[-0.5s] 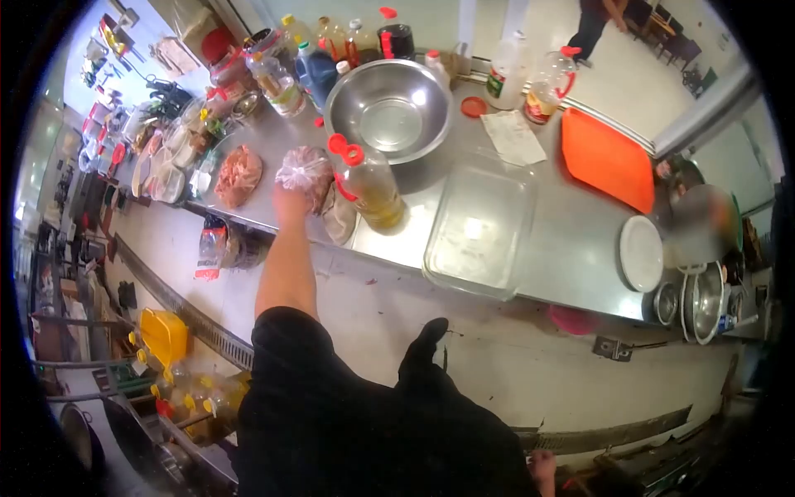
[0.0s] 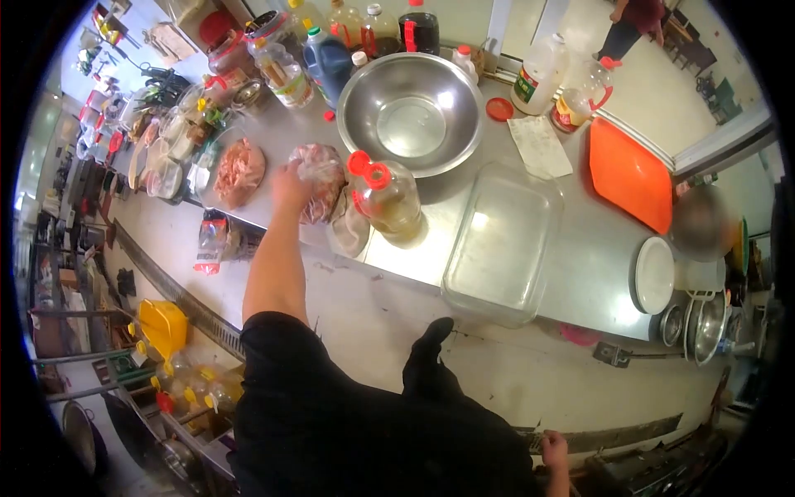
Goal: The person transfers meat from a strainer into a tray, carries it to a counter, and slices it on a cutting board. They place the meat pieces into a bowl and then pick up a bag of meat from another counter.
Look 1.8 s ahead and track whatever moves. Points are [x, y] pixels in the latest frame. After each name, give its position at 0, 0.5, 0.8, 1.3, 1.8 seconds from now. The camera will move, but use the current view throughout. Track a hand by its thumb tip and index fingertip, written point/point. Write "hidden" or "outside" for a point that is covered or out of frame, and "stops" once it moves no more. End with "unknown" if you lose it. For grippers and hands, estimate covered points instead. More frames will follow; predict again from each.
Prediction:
clear plastic bag of raw meat: [317, 181] [317, 181] [317, 181] [315, 183] [314, 305]
left hand: [304, 175]/[301, 169] [279, 151]/[285, 153] [282, 158]/[274, 158] [287, 155]/[290, 161] [303, 274]/[298, 279]

